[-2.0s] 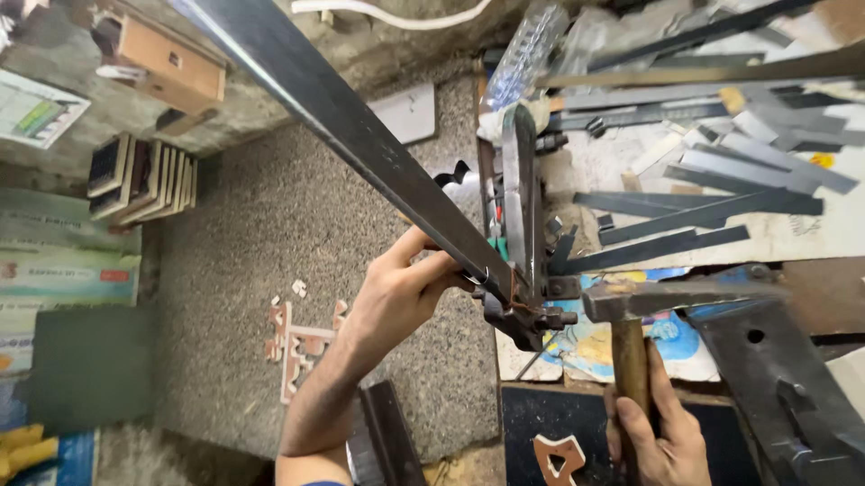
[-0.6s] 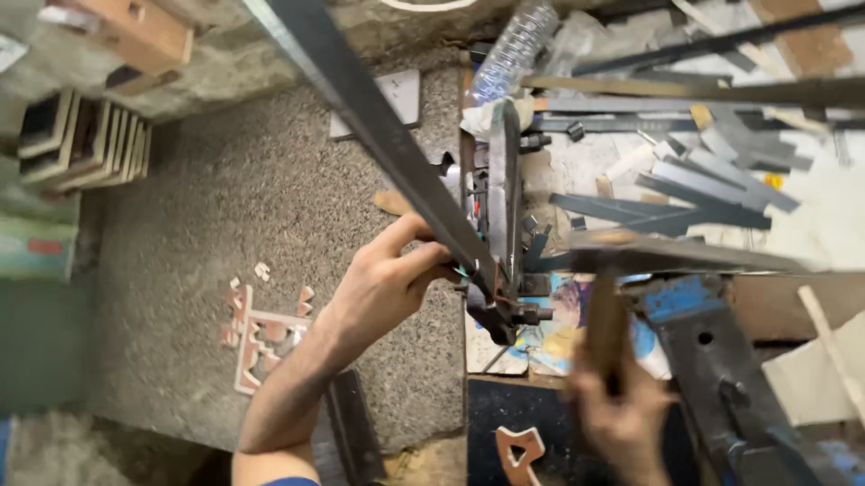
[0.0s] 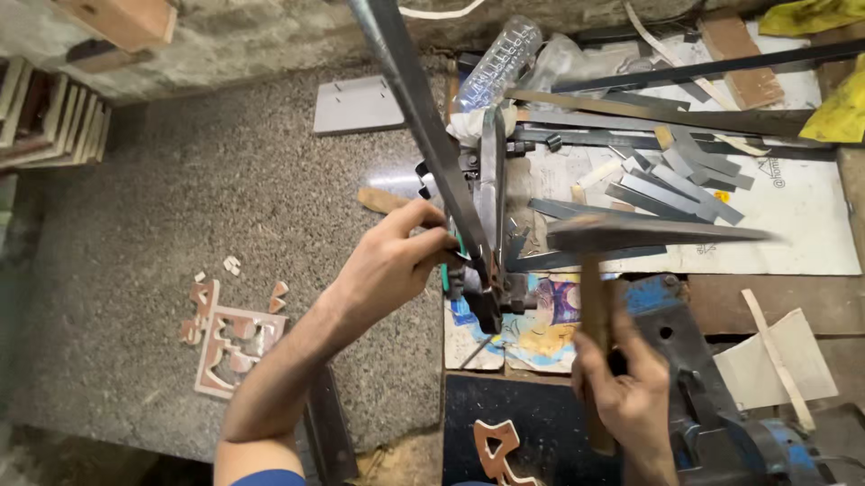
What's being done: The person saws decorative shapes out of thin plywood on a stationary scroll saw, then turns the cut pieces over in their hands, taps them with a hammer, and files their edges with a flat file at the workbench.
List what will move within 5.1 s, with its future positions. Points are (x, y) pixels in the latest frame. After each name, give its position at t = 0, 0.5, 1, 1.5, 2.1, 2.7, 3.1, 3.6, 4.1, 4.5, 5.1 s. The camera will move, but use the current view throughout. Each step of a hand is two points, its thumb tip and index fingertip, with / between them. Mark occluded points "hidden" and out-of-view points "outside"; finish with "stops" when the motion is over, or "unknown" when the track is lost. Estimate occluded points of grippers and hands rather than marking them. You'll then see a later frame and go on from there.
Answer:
wooden-handled hammer: (595, 290) (584, 393) (533, 484) outside stops
bent steel strip: (443, 229) (452, 270) (406, 445) outside outside (409, 485) outside outside outside outside (391, 423)
ornate plywood cutout with three holes: (500, 462) (500, 462) (500, 462) (522, 431) outside outside outside outside outside outside outside
left hand: (449, 254)/(453, 241) (470, 307)/(465, 300) (382, 426)/(394, 420) (322, 464)/(332, 434) (385, 457)/(403, 436) (392, 461)/(412, 434) outside outside outside outside/(407, 473) (377, 447)/(404, 389)
right hand: (579, 335)/(609, 283) (591, 415)/(615, 370) (556, 442)/(563, 411) (539, 432)/(550, 400) outside outside outside outside outside outside outside/(536, 470)

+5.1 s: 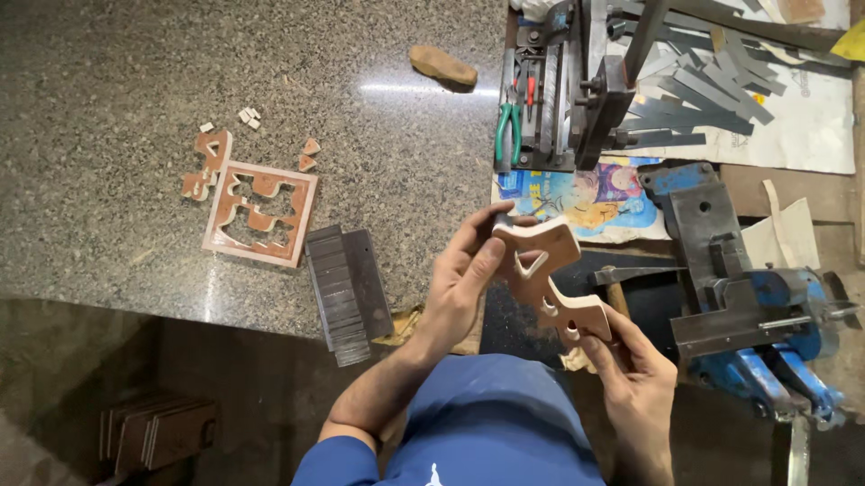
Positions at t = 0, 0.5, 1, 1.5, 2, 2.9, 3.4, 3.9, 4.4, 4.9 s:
wooden-handled hammer: (618, 302) (618, 302) (618, 302) (618, 302) (618, 302) (618, 302) (631, 301) (626, 307) (511, 318) (502, 331)
bent steel strip: (503, 227) (514, 257) (530, 272) (534, 284) (558, 346) (498, 378) (378, 320) (333, 293) (336, 258) (307, 260)
ornate plywood cutout with three holes: (547, 281) (565, 298) (587, 310) (593, 320) (611, 351) (550, 358) (347, 302) (316, 264) (326, 227) (293, 242)
left hand: (496, 242)/(512, 202) (515, 269)/(528, 238) (533, 295)/(544, 247) (531, 312)/(547, 257) (540, 373)/(554, 332) (496, 436)/(537, 312) (409, 317)/(359, 283) (354, 303)/(326, 266) (360, 273)/(326, 228) (338, 266)/(291, 228)
right hand: (588, 340)/(594, 308) (606, 343)/(616, 309) (630, 356)/(636, 323) (640, 368)/(652, 334) (669, 363)/(673, 333) (618, 338)/(613, 303) (606, 314)/(637, 296) (622, 315)/(641, 309) (512, 332)/(524, 309) (505, 347)/(515, 316)

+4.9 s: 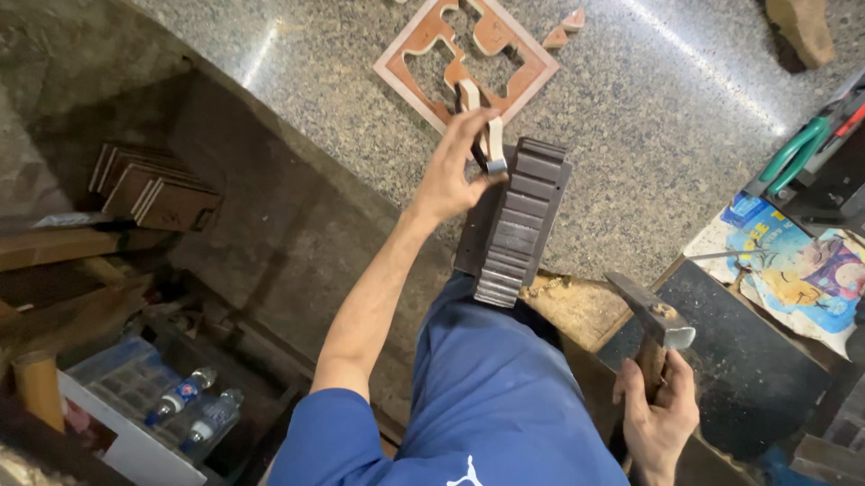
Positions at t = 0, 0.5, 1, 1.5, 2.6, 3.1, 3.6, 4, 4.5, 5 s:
wooden-handled hammer: (653, 358) (621, 323) (595, 291) (624, 300) (653, 341) (642, 343) (612, 373) (571, 389) (542, 373) (553, 368)
bent steel strip: (484, 158) (505, 156) (510, 189) (523, 211) (518, 242) (526, 221) (534, 266) (533, 265) (458, 161) (506, 212)
ornate plywood cutout with three holes: (482, 127) (497, 124) (502, 145) (503, 158) (510, 175) (538, 181) (544, 212) (541, 208) (491, 205) (483, 225)
left hand: (508, 182)/(498, 112) (522, 179)/(508, 108) (518, 213)/(525, 141) (547, 231)/(540, 151) (502, 243)/(541, 183) (540, 234)/(566, 158) (534, 253)/(574, 242) (508, 275)/(562, 242) (503, 236)/(522, 223) (491, 233)/(487, 199)
right hand: (631, 365)/(659, 343) (599, 339)/(633, 307) (577, 325)/(627, 299) (601, 335)/(664, 316) (614, 356)/(666, 332) (606, 357)/(656, 332) (584, 394)/(641, 386) (543, 405)/(595, 401) (507, 387)/(555, 387) (518, 378)/(566, 375)

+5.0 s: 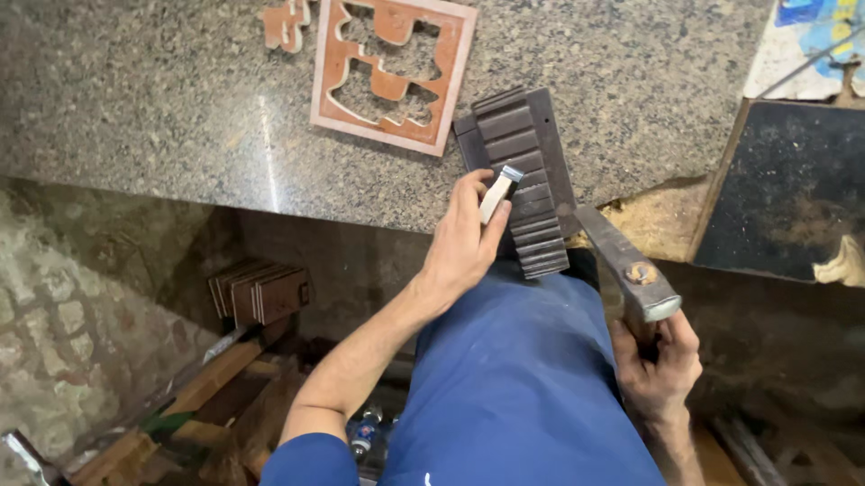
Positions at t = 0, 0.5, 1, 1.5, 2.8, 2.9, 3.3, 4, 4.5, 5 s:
wooden-handled hammer: (641, 311) (673, 308) (704, 308) (708, 305) (724, 273) (729, 232) (684, 168) stops
bent steel strip: (511, 177) (527, 202) (538, 198) (551, 200) (542, 226) (537, 229) (554, 215) hidden hidden hidden
ornate plywood cutout with three holes: (495, 203) (523, 246) (553, 246) (564, 246) (566, 244) (561, 246) (586, 234) (619, 208) (635, 230) (622, 238)
left hand: (506, 207)/(486, 175) (548, 252)/(506, 195) (591, 248)/(532, 188) (603, 249)/(543, 188) (598, 227)/(540, 184) (595, 234)/(544, 183) (608, 208)/(557, 180) (546, 202)/(549, 167) (555, 233)/(562, 198) (541, 235)/(550, 204)
right hand: (618, 325)/(669, 301) (648, 324)/(704, 294) (677, 331)/(739, 293) (677, 325)/(726, 295) (681, 297)/(726, 273) (702, 248)/(740, 220) (679, 175)/(687, 143) (678, 238)/(682, 198) (698, 263)/(713, 220) (687, 265)/(702, 222)

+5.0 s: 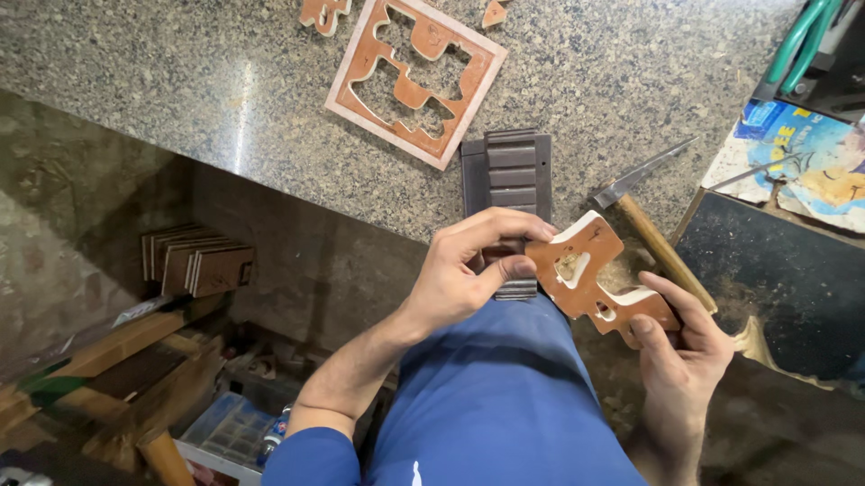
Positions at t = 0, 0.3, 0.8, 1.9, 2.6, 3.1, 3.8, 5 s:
wooden-handled hammer: (646, 229) (646, 229) (646, 229) (646, 229) (646, 229) (624, 234) (599, 268) (628, 287)
bent steel strip: hidden hidden hidden hidden (563, 227) (502, 196) (504, 199) (521, 199)
ornate plywood cutout with three holes: (592, 279) (573, 275) (560, 284) (564, 291) (511, 247) (481, 224) (490, 225) (505, 226)
left hand: (529, 262)/(545, 237) (505, 246)/(516, 221) (482, 252)/(491, 228) (483, 271)/(487, 243) (502, 269)/(509, 237) (472, 242)/(475, 215) (475, 246)/(478, 217) (491, 245)/(492, 221)
right hand: (636, 314)/(654, 281) (707, 328)/(657, 277) (647, 341)/(668, 315) (658, 342)/(692, 324) (569, 246)/(599, 200) (620, 260)/(619, 232) (588, 301)/(601, 254) (600, 304)/(621, 273)

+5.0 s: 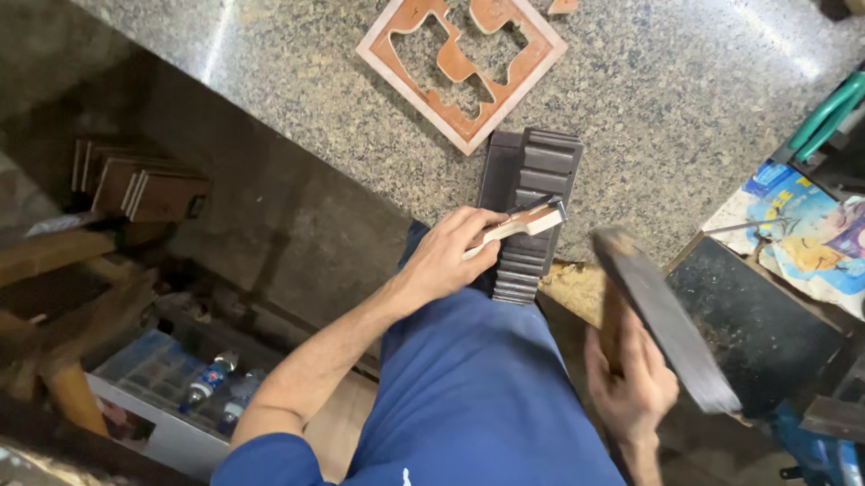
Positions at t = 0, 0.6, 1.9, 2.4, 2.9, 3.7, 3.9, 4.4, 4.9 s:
wooden-handled hammer: (622, 313) (587, 281) (622, 258) stops
ornate plywood cutout with three holes: (515, 227) (516, 229) (564, 288) (586, 233) (641, 258) (691, 303) stops
left hand: (497, 244)/(502, 219) (499, 249)/(504, 219) (533, 268)/(567, 279) (561, 243)/(586, 211) (569, 267)/(580, 235) (609, 285)/(616, 271) (620, 296)/(626, 282) (623, 315)/(632, 301) (611, 315)/(619, 302)
right hand: (590, 323)/(623, 300) (572, 312)/(601, 281) (599, 284)/(631, 228) (558, 308)/(639, 248) (611, 292)/(700, 262) (668, 348)/(729, 337) (663, 349)/(691, 343) (667, 342)/(688, 336) (657, 336)/(681, 329)

